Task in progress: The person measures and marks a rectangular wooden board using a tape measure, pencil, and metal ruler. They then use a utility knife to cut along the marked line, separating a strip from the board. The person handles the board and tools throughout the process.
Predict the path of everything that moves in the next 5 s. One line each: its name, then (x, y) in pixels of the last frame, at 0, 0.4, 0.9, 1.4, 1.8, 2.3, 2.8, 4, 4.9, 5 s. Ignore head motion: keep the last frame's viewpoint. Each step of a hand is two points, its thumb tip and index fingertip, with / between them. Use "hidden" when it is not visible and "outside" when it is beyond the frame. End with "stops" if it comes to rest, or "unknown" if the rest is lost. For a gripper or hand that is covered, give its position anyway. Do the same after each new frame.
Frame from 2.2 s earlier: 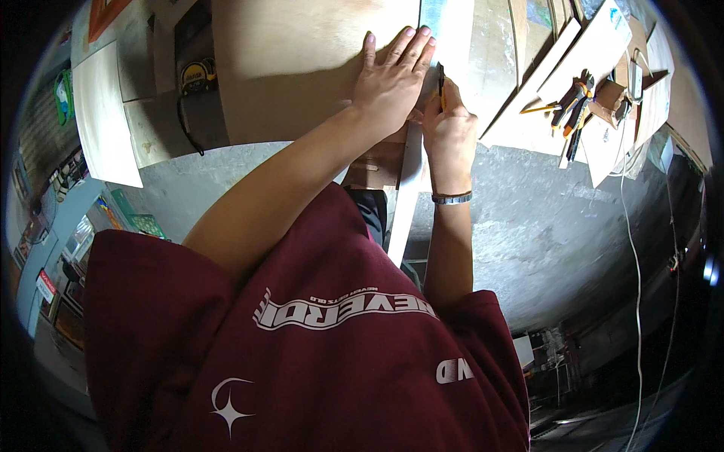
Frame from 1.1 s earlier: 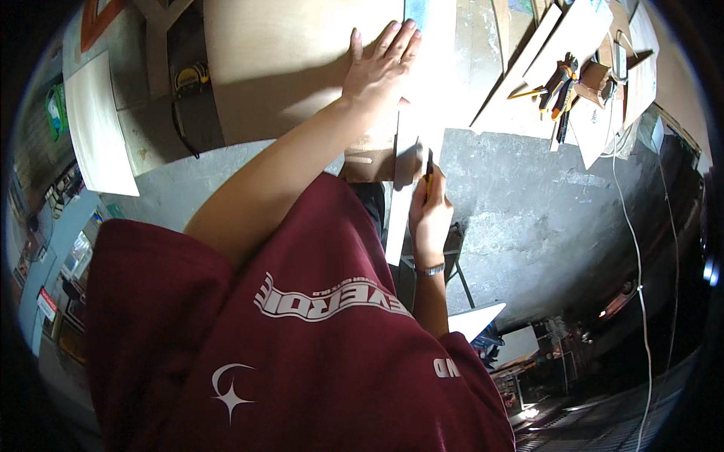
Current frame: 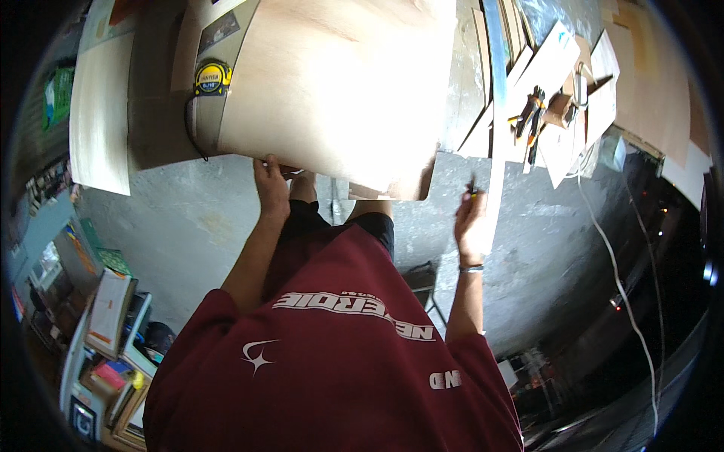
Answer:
large light plywood board: (339, 81) (335, 107) (368, 120) (372, 126) (372, 127) (374, 127) (375, 122) (367, 105) stops
long metal ruler: (499, 107) (483, 88) stops
yellow and black utility knife: (471, 192) (429, 166) (413, 141) (414, 144) (413, 143) (413, 141) (413, 142) (432, 148) (406, 135) (405, 134)
left hand: (269, 151)/(274, 149) (257, 145)/(246, 151) (345, 90)/(313, 76) (369, 79)/(342, 59) (370, 79)/(342, 59) (371, 77)/(343, 57) (370, 73)/(341, 53) (361, 69)/(326, 46) stops
right hand: (464, 196)/(471, 192) (428, 175)/(429, 159) (416, 152)/(419, 143) (417, 152)/(419, 144) (418, 152)/(419, 145) (416, 150)/(421, 145) (415, 153)/(423, 150) (432, 156)/(429, 140) (407, 142)/(415, 141) (407, 142)/(415, 142)

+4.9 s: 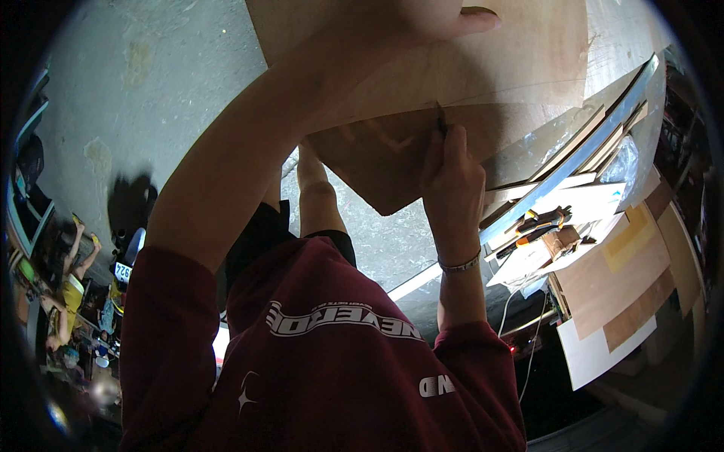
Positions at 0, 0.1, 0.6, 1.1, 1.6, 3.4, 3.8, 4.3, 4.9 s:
large light plywood board: (441, 54) (439, 53) (436, 55) (438, 58) outside outside outside outside outside
yellow and black utility knife: (441, 124) (442, 123) (441, 122) (442, 130) (446, 146) (504, 116) (508, 114) (512, 111) (459, 145)
left hand: (492, 14)/outside (493, 15)/outside (494, 12)/outside (500, 20)/outside (491, 17)/outside (558, 71)/(578, 57) (564, 71)/(584, 56) (560, 73)/(579, 55) (563, 69)/(574, 51)
right hand: (435, 134)/(443, 142) (435, 135)/(443, 142) (433, 137)/(444, 141) (434, 147)/(445, 144) (443, 160)/(452, 139) (500, 121)/(492, 131) (502, 116)/(500, 124) (507, 116)/(495, 128) (449, 151)/(444, 164)

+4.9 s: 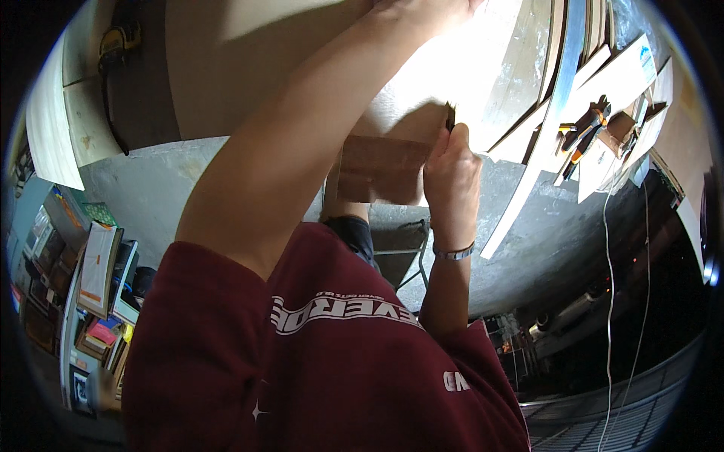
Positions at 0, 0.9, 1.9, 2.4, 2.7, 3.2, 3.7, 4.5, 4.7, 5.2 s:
large light plywood board: (311, 40) (333, 22) (323, 28) (323, 28) (323, 28) (314, 38) (315, 37) (325, 30) (325, 32) (320, 37)
yellow and black utility knife: (450, 120) (487, 71) (474, 59) (475, 55) (474, 55) (448, 132) (441, 162) (475, 57) (475, 56) (467, 66)
right hand: (444, 131)/(448, 142) (480, 79)/(481, 93) (470, 67)/(471, 79) (470, 66)/(471, 79) (470, 64)/(472, 78) (442, 143)/(446, 154) (437, 173)/(443, 184) (471, 68)/(472, 78) (470, 67)/(471, 79) (462, 80)/(463, 92)

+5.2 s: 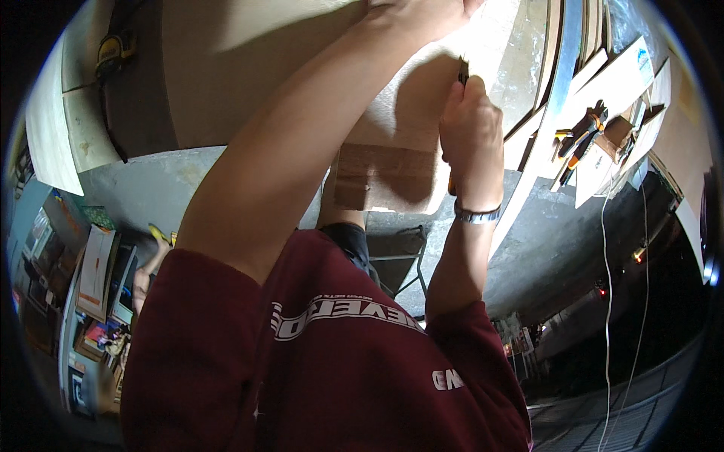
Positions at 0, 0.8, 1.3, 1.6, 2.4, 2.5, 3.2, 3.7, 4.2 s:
large light plywood board: (317, 45) (297, 46) (341, 26) (337, 21) (350, 59) (354, 70) (390, 2) (422, 31) hidden
yellow and black utility knife: (463, 75) (430, 170) (476, 189) (470, 181) (510, 189) (505, 188) (436, 129) (423, 117) (424, 115)
left hand: outside outside (325, 125)/(330, 131) (339, 125)/(318, 124) (285, 176)/(249, 159) (266, 174)/(236, 156) outside (427, 35)/outside unknown
right hand: (457, 88)/(459, 101) (422, 179)/(430, 184) (461, 176)/(467, 184) (449, 178)/(465, 180) (504, 178)/(497, 178) (498, 177)/(492, 175) (422, 145)/(434, 132) (418, 132)/(424, 126) (417, 133)/(425, 132)

